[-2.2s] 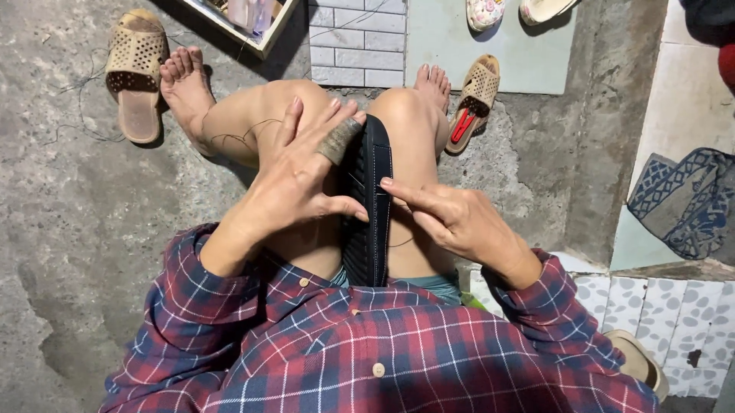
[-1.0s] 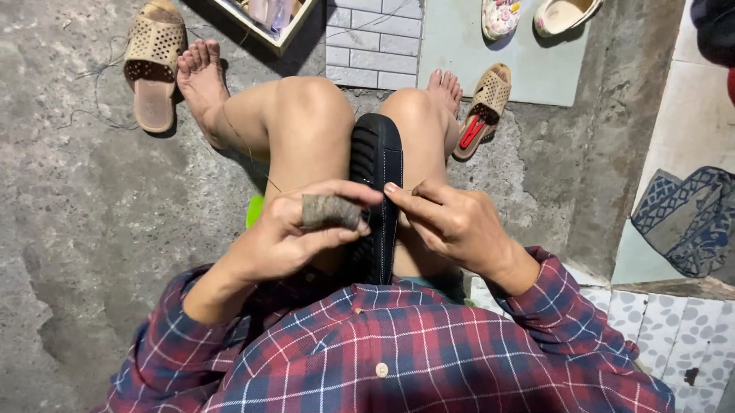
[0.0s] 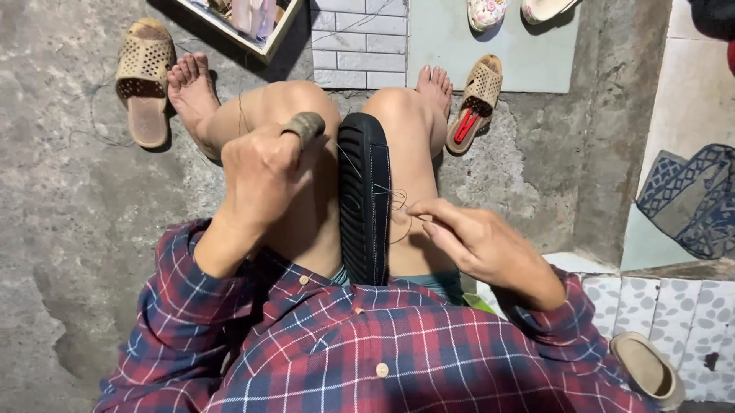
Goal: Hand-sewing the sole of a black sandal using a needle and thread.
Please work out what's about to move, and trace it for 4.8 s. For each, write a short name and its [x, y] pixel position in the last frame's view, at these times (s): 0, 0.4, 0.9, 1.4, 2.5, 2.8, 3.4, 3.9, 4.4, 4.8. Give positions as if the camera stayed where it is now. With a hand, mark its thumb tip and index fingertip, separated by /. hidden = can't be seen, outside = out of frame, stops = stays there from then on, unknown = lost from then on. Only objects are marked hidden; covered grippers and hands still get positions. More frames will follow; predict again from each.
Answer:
wooden-handled sewing awl: [423, 217] [424, 201] [399, 209] [627, 236] [415, 172] [402, 190] stops
dark sewing thread: [393, 200] [396, 201] [386, 197] [379, 201] [373, 181] [317, 146] [242, 102] [242, 102] [353, 181] [260, 176]
left hand: [320, 155]/[290, 164] [380, 198]/[377, 189] [357, 219]/[334, 227] [328, 213]/[283, 218] outside/[308, 10] [248, 89]/[223, 73] [358, 212]/[310, 176] [365, 207]/[335, 135] [337, 190]/[323, 178] [340, 200]/[348, 196]
right hand: [430, 229]/[405, 210] [434, 219]/[420, 205] [403, 220]/[393, 212] [571, 273]/[597, 243] [391, 177]/[387, 170] [411, 208]/[383, 179] [411, 204]/[379, 176] [407, 198]/[376, 174] [397, 195]/[374, 175] [401, 195]/[371, 183]

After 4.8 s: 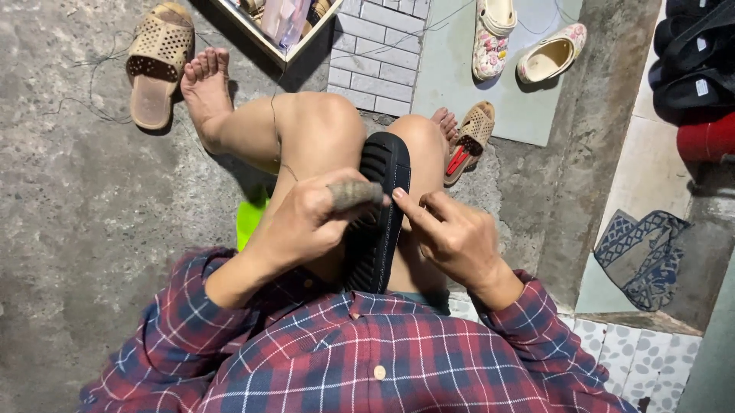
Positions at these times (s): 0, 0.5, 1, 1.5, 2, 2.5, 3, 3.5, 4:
wooden-handled sewing awl: [419, 205] [437, 207] [438, 225] [412, 220] [630, 237] [429, 220] [446, 230] [563, 198] [481, 208]
dark sewing thread: [292, 173] [400, 201] [415, 217] [395, 205] [405, 206] [397, 204] [399, 209] [440, 198] [390, 196]
left hand: [373, 207]/[380, 204] [375, 192]/[345, 188] [393, 198]/[392, 172] [373, 213]/[352, 221] [347, 214]/[294, 218] [370, 160]/[382, 178] [372, 94]/[385, 133] [419, 28]/[417, 73] [396, 3]/[393, 25]
right hand: [419, 211]/[395, 196] [460, 232]/[423, 199] [447, 240]/[430, 223] [417, 231]/[410, 221] [616, 248]/[620, 236] [407, 219]/[404, 212] [418, 241]/[414, 238] [558, 214]/[555, 215] [482, 174]/[481, 172]

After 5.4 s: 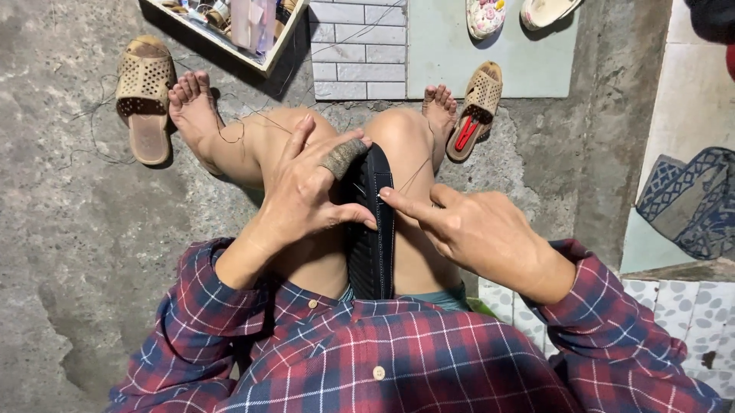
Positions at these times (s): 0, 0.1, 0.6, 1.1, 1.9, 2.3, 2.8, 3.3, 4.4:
wooden-handled sewing awl: [404, 206] [405, 203] [405, 199] [409, 201] [430, 230] [430, 205] [403, 220] [659, 238] [416, 188]
dark sewing thread: [411, 180] [411, 180] [411, 180] [361, 196] [395, 201] [415, 196] [398, 208] [389, 213] [387, 195]
left hand: [378, 230]/[320, 195] [378, 229]/[320, 191] [352, 211]/[339, 175] [350, 215]/[358, 204] [311, 175]/[282, 176] [391, 212]/[384, 201] [377, 247]/[358, 241] [318, 233]/[278, 248] outside/[362, 13]
right hand: [411, 221]/[382, 193] [413, 219]/[382, 193] [403, 213]/[379, 195] [406, 212]/[383, 201] [443, 242]/[416, 223] [440, 223]/[419, 207] [412, 230]/[400, 224] [685, 226]/[665, 191] [387, 200]/[390, 202]

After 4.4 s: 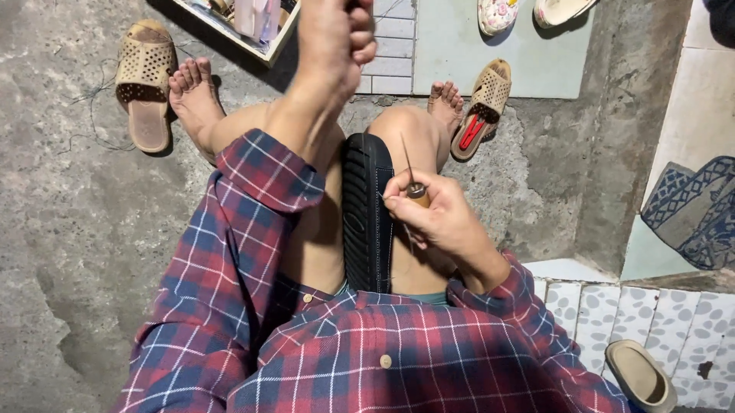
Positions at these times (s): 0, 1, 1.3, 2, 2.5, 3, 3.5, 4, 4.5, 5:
wooden-handled sewing awl: [416, 192] [404, 205] [401, 200] [404, 194] [410, 194] [403, 193] [413, 195] [456, 203] [427, 207] [409, 219]
dark sewing thread: [385, 198] [382, 223] [382, 223] [382, 223] [382, 223] [345, 200] [359, 197] [412, 197] [423, 211] [404, 203]
left hand: outside/[368, 9] [362, 230]/[315, 198] [372, 228]/[324, 190] [360, 217]/[346, 165] [376, 229]/[327, 198] [327, 215]/[306, 224] [347, 199]/[350, 186] [346, 189]/[332, 174] [384, 211]/[388, 190] [327, 187]/[319, 176]
right hand: [385, 202]/[388, 204] [416, 219]/[386, 190] [413, 221]/[384, 186] [409, 210]/[382, 189] [421, 202]/[383, 187] [402, 208]/[383, 195] [405, 208]/[381, 193] [489, 222]/[448, 202] [443, 223]/[424, 207] [427, 234]/[421, 230]

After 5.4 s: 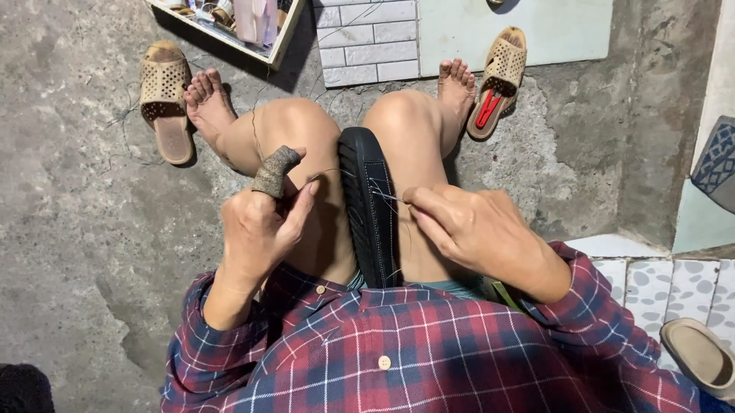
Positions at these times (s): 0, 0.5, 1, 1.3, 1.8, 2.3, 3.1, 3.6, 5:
wooden-handled sewing awl: [401, 201] [539, 204] [404, 207] [409, 218] [411, 212] [418, 197] [397, 183] [394, 180] [403, 177]
dark sewing thread: [377, 189] [376, 191] [380, 195] [383, 207] [386, 208] [367, 147] [310, 153] [233, 135] [248, 163]
left hand: [313, 182]/[299, 177] [328, 218]/[300, 234] [329, 204]/[323, 217] [326, 213]/[325, 220] [270, 186]/[306, 205] outside/[342, 26] [260, 118]/[239, 87] [363, 209]/[347, 134] [342, 181]/[340, 166]
right hand: [416, 214]/[416, 210] [513, 207]/[497, 202] [414, 221]/[412, 225] [411, 221]/[402, 226] [383, 222]/[390, 182] [385, 195]/[379, 193] [413, 194]/[373, 168] [423, 189]/[378, 172] [399, 186]/[370, 176]

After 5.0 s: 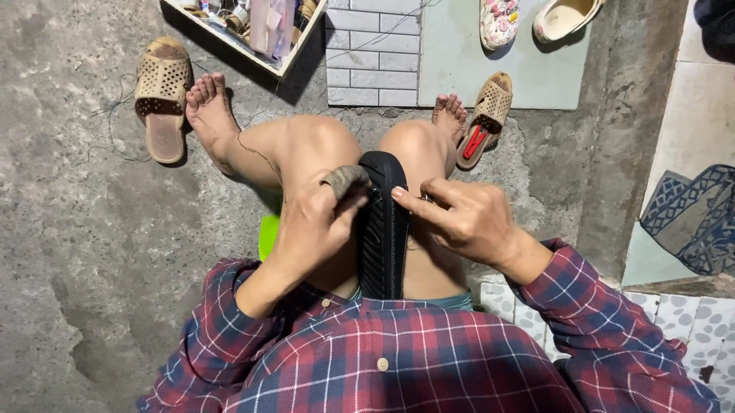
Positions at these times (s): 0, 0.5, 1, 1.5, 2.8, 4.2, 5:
wooden-handled sewing awl: [425, 198] [463, 214] [441, 201] [446, 194] [433, 213] [424, 188] [425, 187]
dark sewing thread: [277, 171] [400, 196] [415, 202] [313, 170] [398, 201] [267, 123] [267, 123]
left hand: [368, 196]/[367, 183] [349, 172]/[347, 158] [400, 211]/[368, 219] [407, 208]/[380, 224] [345, 161]/[364, 187] [382, 220]/[340, 190] [393, 220]/[337, 193]
right hand: [421, 206]/[394, 195] [482, 224]/[447, 206] [459, 218]/[438, 198] [454, 207]/[443, 193] [413, 211]/[414, 206] [438, 197]/[406, 180] [465, 186]/[402, 175]

